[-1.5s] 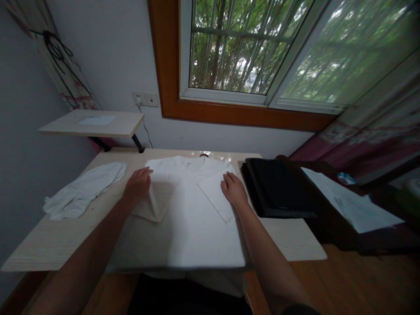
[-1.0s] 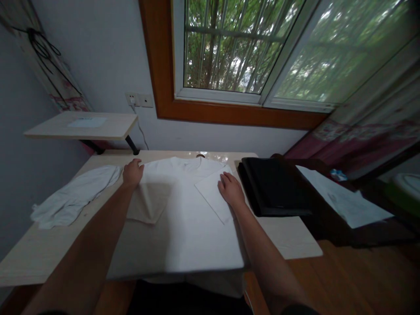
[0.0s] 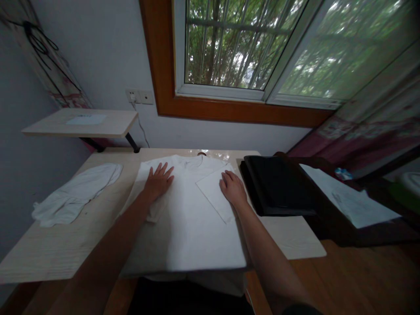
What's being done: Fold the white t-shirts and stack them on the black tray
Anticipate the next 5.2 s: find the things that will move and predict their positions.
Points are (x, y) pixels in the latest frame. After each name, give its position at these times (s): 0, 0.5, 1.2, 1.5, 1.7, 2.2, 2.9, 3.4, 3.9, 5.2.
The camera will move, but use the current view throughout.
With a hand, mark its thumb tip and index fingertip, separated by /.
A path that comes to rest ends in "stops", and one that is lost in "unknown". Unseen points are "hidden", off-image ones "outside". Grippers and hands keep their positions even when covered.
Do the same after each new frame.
white t-shirt: (185, 214) (186, 215) (186, 215) (187, 213) (187, 212) (186, 207) (186, 209) (186, 210) (186, 209) (185, 204)
left hand: (172, 177)/(173, 168) (181, 183)/(183, 173) (154, 176)/(153, 170) (156, 173)/(154, 165) (157, 169)/(155, 163) (158, 163)/(157, 158) (156, 188)/(160, 179) (149, 204)/(153, 191) (147, 200)/(150, 189) (152, 184)/(154, 174)
right hand: (223, 181)/(223, 174) (223, 181)/(222, 174) (224, 181)/(225, 174) (223, 179)/(224, 171) (223, 176)/(224, 169) (221, 169)/(223, 163) (220, 171)/(222, 163) (224, 193)/(221, 183) (223, 192)/(221, 182) (218, 176)/(218, 168)

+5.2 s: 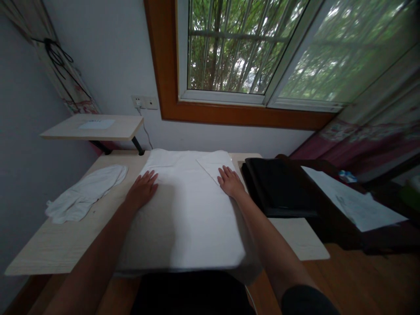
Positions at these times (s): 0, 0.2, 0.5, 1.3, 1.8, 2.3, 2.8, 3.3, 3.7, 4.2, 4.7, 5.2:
left hand: (156, 185)/(158, 176) (154, 191)/(157, 181) (152, 197)/(155, 186) (153, 186)/(154, 177) (154, 180)/(153, 172) (146, 194)/(147, 184) (141, 199)/(143, 188) (135, 197)/(138, 187) (134, 197)/(138, 187) (134, 197)/(138, 188) (137, 198)/(140, 190) (145, 186)/(147, 178)
right hand: (220, 178)/(220, 170) (222, 183)/(221, 174) (225, 190)/(224, 180) (222, 181)/(223, 173) (221, 177)/(222, 169) (228, 189)/(228, 180) (237, 199)/(236, 190) (237, 188)/(230, 191) (240, 190)/(238, 188) (252, 207)/(250, 199) (235, 194)/(233, 188) (226, 180)/(225, 174)

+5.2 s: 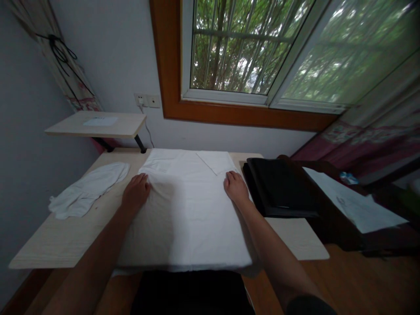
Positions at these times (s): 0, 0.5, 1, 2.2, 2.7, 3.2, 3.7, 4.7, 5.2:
left hand: (148, 183)/(149, 176) (148, 176)/(150, 168) (148, 175)/(149, 167) (127, 205)/(128, 198) (122, 203)/(122, 198) (146, 193)/(147, 186) (144, 184)/(145, 176) (134, 195)/(136, 187) (134, 195)/(136, 187)
right hand: (228, 179)/(227, 173) (225, 173)/(225, 167) (225, 172)/(226, 166) (236, 205)/(233, 196) (237, 207)/(234, 198) (230, 192)/(228, 185) (226, 186)/(225, 178) (240, 200)/(245, 189) (253, 219)/(253, 216)

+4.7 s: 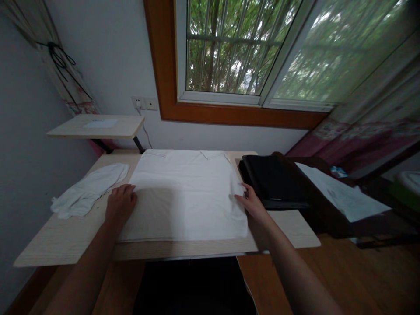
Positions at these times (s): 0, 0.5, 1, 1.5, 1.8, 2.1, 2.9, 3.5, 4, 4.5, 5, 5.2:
white t-shirt: (185, 192) (185, 192) (185, 192) (185, 193) (184, 193) (185, 193) (184, 193) (183, 200) stops
left hand: (134, 194)/(135, 186) (134, 194)/(136, 187) (163, 185)/(166, 176) (163, 183)/(161, 173) (144, 188)/(141, 179) (136, 189)/(135, 181) (125, 199)/(122, 192) (120, 213)/(116, 205) unknown
right hand: (236, 195)/(241, 185) (249, 212)/(249, 210) (202, 184)/(201, 173) (201, 183)/(204, 173) (228, 185)/(229, 178) (234, 188)/(232, 182) (240, 194)/(239, 190) (246, 206)/(243, 200) (233, 193)/(229, 186) (219, 177)/(220, 176) (223, 182)/(223, 182) (224, 186)/(225, 185)

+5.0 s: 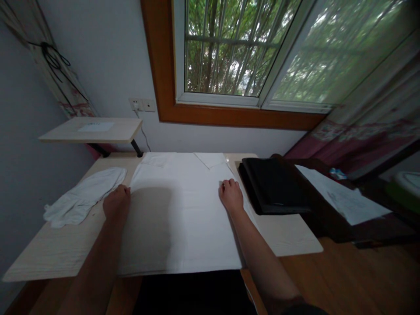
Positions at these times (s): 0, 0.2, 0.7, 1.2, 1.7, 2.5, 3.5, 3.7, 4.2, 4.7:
left hand: (128, 189)/(126, 192) (127, 192)/(125, 195) (125, 199)/(122, 198) (149, 189)/(151, 182) (150, 188)/(146, 178) (127, 193)/(126, 187) (127, 195)/(127, 188) (128, 195)/(129, 188) stops
right hand: (223, 186)/(224, 186) (225, 190)/(225, 189) (226, 196)/(226, 193) (218, 186)/(216, 179) (224, 184)/(223, 178) (236, 187)/(235, 181) (239, 203)/(241, 188) (232, 202)/(227, 188) (207, 190)/(204, 190) (205, 222)/(202, 225)

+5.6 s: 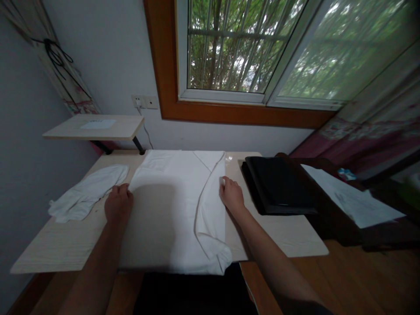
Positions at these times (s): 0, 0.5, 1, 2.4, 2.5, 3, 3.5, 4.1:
white t-shirt: (178, 207) (176, 209) (175, 208) (172, 208) (172, 208) (167, 210) (165, 212) (179, 212)
right hand: (224, 186)/(224, 179) (223, 193)/(223, 193) (229, 193)/(226, 187) unknown

